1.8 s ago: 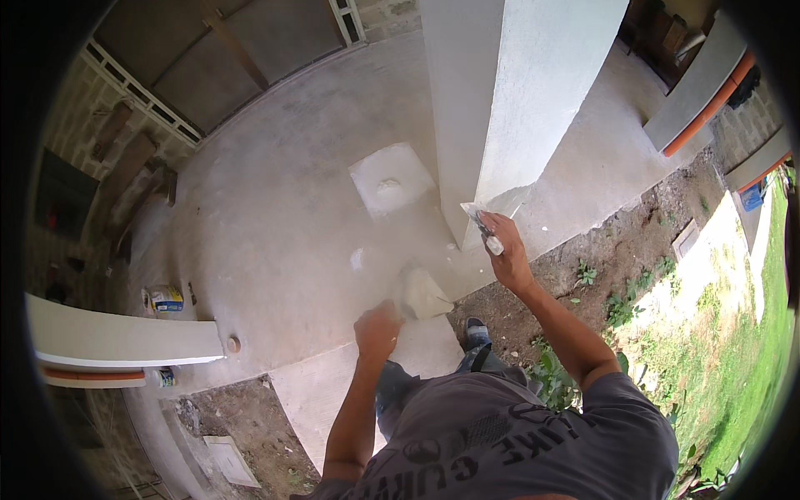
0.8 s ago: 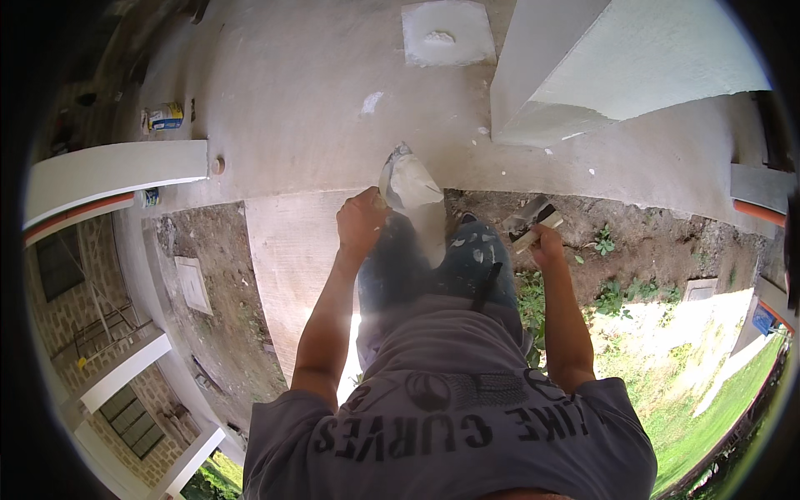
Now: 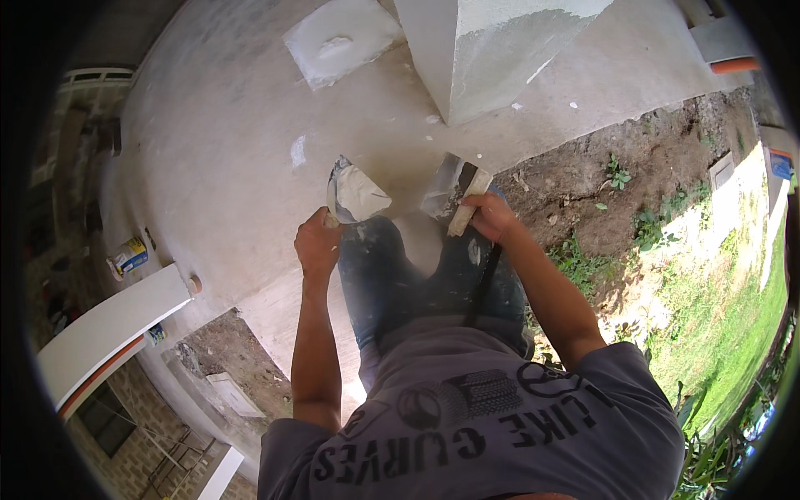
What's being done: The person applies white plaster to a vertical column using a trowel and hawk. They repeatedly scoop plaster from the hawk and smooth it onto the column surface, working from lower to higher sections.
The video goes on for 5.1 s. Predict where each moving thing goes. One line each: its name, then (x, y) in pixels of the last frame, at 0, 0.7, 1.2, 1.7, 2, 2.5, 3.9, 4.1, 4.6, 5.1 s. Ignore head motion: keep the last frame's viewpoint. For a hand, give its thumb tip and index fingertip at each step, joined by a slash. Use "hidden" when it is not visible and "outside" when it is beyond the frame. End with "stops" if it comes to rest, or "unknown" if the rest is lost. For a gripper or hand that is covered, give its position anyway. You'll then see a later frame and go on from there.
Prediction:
pointed metal trowel: (354, 195) (355, 195) (434, 184) (446, 176) (424, 160) (438, 151) (390, 194) (390, 198) (412, 168) (441, 152)
wide rectangular putty scraper: (455, 191) (486, 195) (565, 219) (543, 228) (532, 222) (518, 172) (510, 116) (509, 113) (553, 79) (482, 164)
left hand: (344, 221)/(332, 221) (336, 226)/(323, 218) (411, 193)/(400, 182) (424, 180)/(419, 170) (403, 167)/(396, 156) (408, 160)/(400, 148) (376, 207)/(368, 202) (379, 211)/(368, 209) (392, 186)/(386, 178) (414, 164)/(405, 154)
right hand: (462, 200)/(456, 190) (488, 203)/(489, 196) (564, 224)/(564, 221) (544, 233)/(546, 229) (533, 225)/(534, 221) (510, 183)/(515, 164) (513, 114)/(513, 111) (508, 105)/(509, 104) (557, 77)/(554, 72) (484, 182)/(477, 158)

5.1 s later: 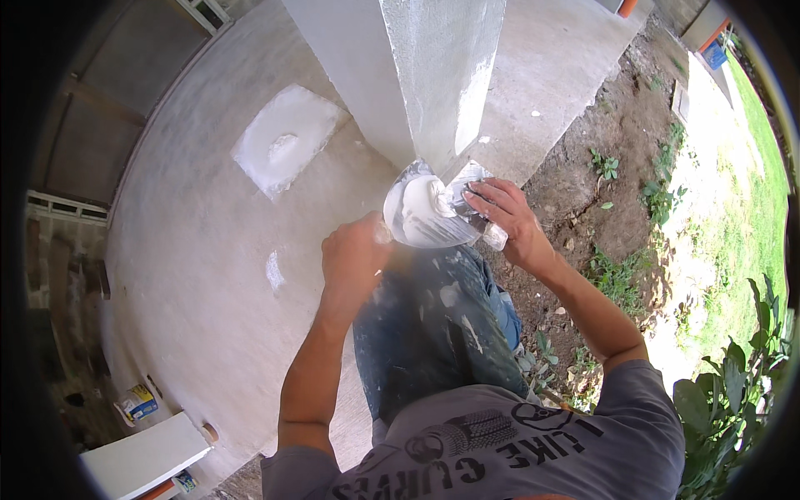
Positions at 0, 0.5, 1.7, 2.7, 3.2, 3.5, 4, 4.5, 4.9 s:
pointed metal trowel: (421, 210) (428, 226) (375, 276) (396, 268) (397, 191) (394, 194) (364, 183) (413, 247) (413, 254)
wide rectangular putty scraper: (474, 203) (448, 188) (502, 13) outside (444, 223) (493, 159) (475, 194) outside outside
left hand: (394, 236)/(380, 229) (384, 230)/(373, 225) (369, 300)/(358, 296) (384, 292)/(374, 284) (379, 230)/(364, 218) (361, 229)/(343, 218) (334, 219)/(318, 212) (397, 271)/(381, 264) (399, 278)/(386, 272)
right hand: (485, 224)/(465, 195) (484, 200)/(439, 175) outside/(502, 10) outside (472, 239)/(433, 215) (510, 184)/(485, 142) (511, 197)/(469, 179) (509, 29)/outside (520, 21)/outside

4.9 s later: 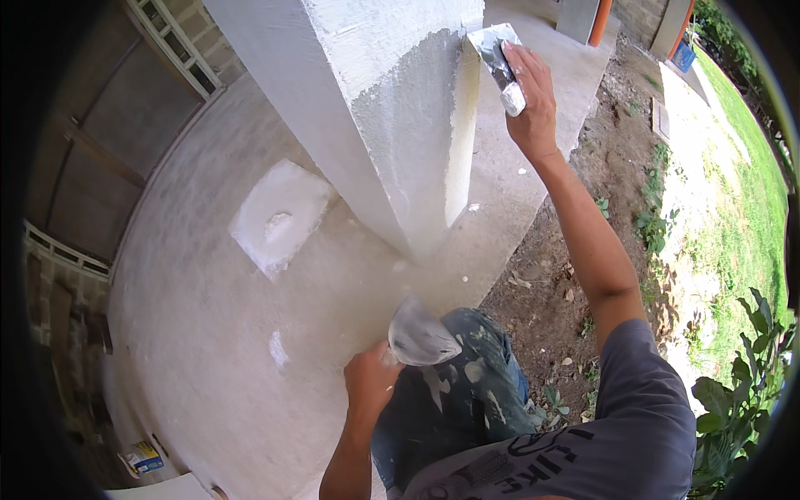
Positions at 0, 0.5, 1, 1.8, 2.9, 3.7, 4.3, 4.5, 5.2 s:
pointed metal trowel: (418, 335) (419, 336) (422, 332) (424, 321) (381, 355) (397, 288) (409, 345) (402, 347) (394, 310)
wide rectangular putty scraper: (498, 62) (472, 155) (478, 135) (467, 197) (483, 159) (464, 277) (503, 111) (520, 29) (450, 301)
left hand: (405, 359)/(392, 354) (408, 356)/(393, 350) (411, 353)/(396, 348) (411, 339)/(395, 333) (376, 379)/(365, 374) (383, 325)/(365, 319) (400, 367)/(384, 359) (393, 370)/(380, 362) (376, 346)/(360, 339)
right hand: (503, 86)/(503, 53) (481, 167)/(474, 138) (482, 141)/(482, 111) (477, 213)/(468, 185) (482, 145)/(481, 146) (480, 287)/(461, 258) (506, 116)/(500, 110) (524, 30)/(521, 27) (460, 322)/(438, 286)

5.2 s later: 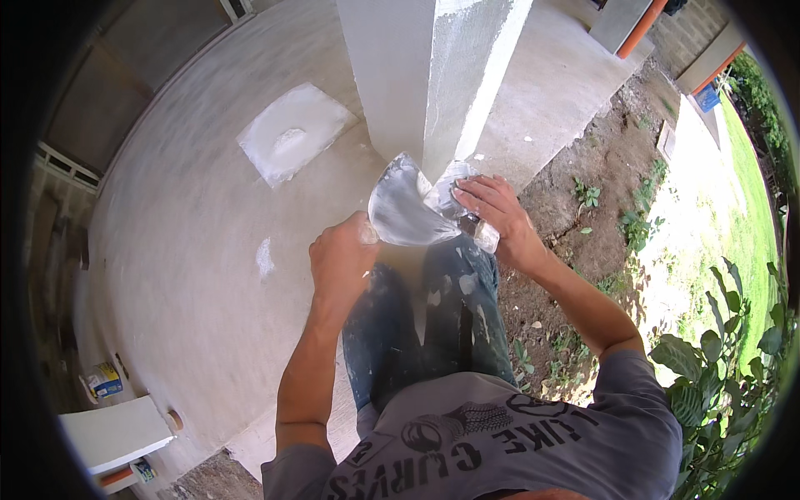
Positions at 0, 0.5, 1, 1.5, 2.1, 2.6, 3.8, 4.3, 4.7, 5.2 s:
pointed metal trowel: (404, 209) (363, 224) (335, 256) (284, 300) (291, 315) (295, 321) (288, 308) (292, 245) (306, 265) (372, 309)
wide rectangular putty scraper: (460, 203) (433, 253) (403, 226) (387, 193) (328, 136) (329, 137) (310, 142) (311, 238) (340, 230) (379, 248)
left hand: (380, 239)/(365, 231) (343, 258)/(331, 254) (333, 290)/(319, 285) (296, 315)/(290, 322) (302, 326)/(298, 334) (306, 335)/(300, 339) (301, 322)/(295, 328) (292, 280)/(280, 274) (303, 300)/(289, 292) (358, 326)/(346, 321)
right hand: (463, 226)/(454, 185) (466, 257)/(428, 242) (427, 237)/(401, 222) (393, 194)/(389, 188) (345, 134)/(325, 128) (340, 126)/(326, 129) (316, 150)/(313, 135) (328, 253)/(299, 237) (363, 238)/(328, 233) (383, 217)/(377, 227)

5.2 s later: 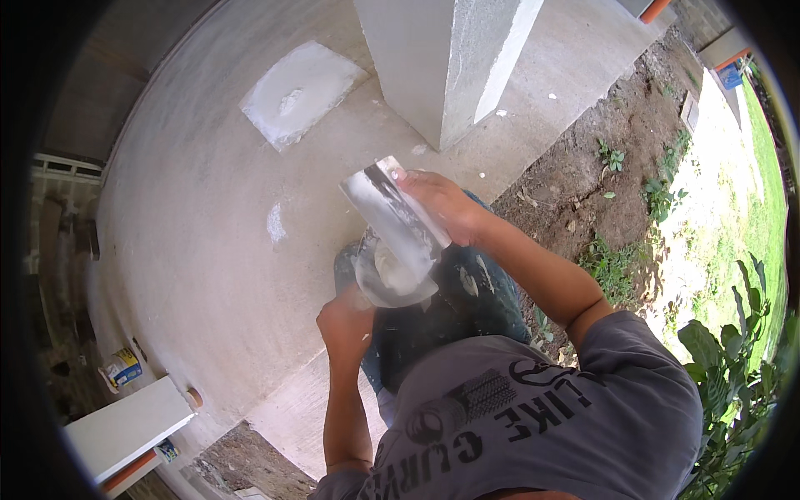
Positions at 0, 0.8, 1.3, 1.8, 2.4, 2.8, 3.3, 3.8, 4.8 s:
pointed metal trowel: (389, 278) (389, 238) (387, 220) (386, 219) (343, 205) (350, 203) (356, 205) (362, 270) (434, 173)
wide rectangular putty scraper: (395, 212) (475, 200) (472, 179) (471, 179) (463, 177) (404, 217) (506, 163) (477, 140) (487, 187)
left hand: (374, 297)/(361, 291) (381, 262)/(369, 263) (383, 251)/(370, 247) (383, 250)/(373, 246) (338, 244)/(321, 241) (332, 247)/(322, 247) (341, 244)/(327, 242) (357, 298)/(345, 298) (418, 206)/(401, 201)
right hand: (399, 180)/(393, 190) (474, 188)/(463, 200) (469, 168)/(463, 185) (468, 171)/(465, 186) (479, 198)/(471, 172) (446, 228)/(400, 211) (508, 165)/(503, 158) (478, 131)/(475, 131) (503, 198)/(487, 167)

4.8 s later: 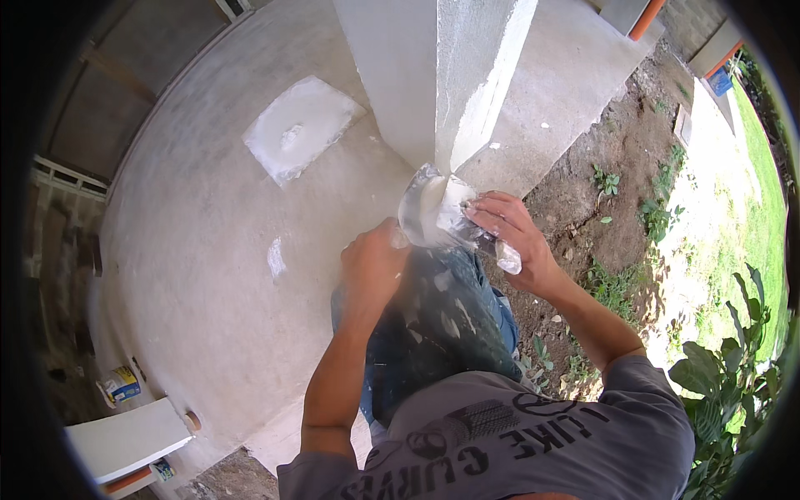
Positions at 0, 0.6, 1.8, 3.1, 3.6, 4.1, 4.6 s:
pointed metal trowel: (425, 210) (380, 256) (369, 286) (416, 232) (399, 227) (349, 202) (367, 302)
wide rectangular putty scraper: (475, 222) (481, 169) (475, 180) (508, 140) (468, 205) (482, 209) (464, 186)
left hand: (410, 242)/(394, 237) (369, 285)/(358, 281) (359, 310)/(350, 305) (396, 264)/(380, 257) (358, 261)/(351, 254) (329, 241)/(317, 240) (359, 328)/(350, 327)
right hand: (491, 233)/(473, 203) (480, 167)/(480, 168) (473, 176)/(473, 175) (506, 153)/(497, 120) (488, 221)/(466, 189) (493, 235)/(480, 220) (463, 182)/(462, 181)

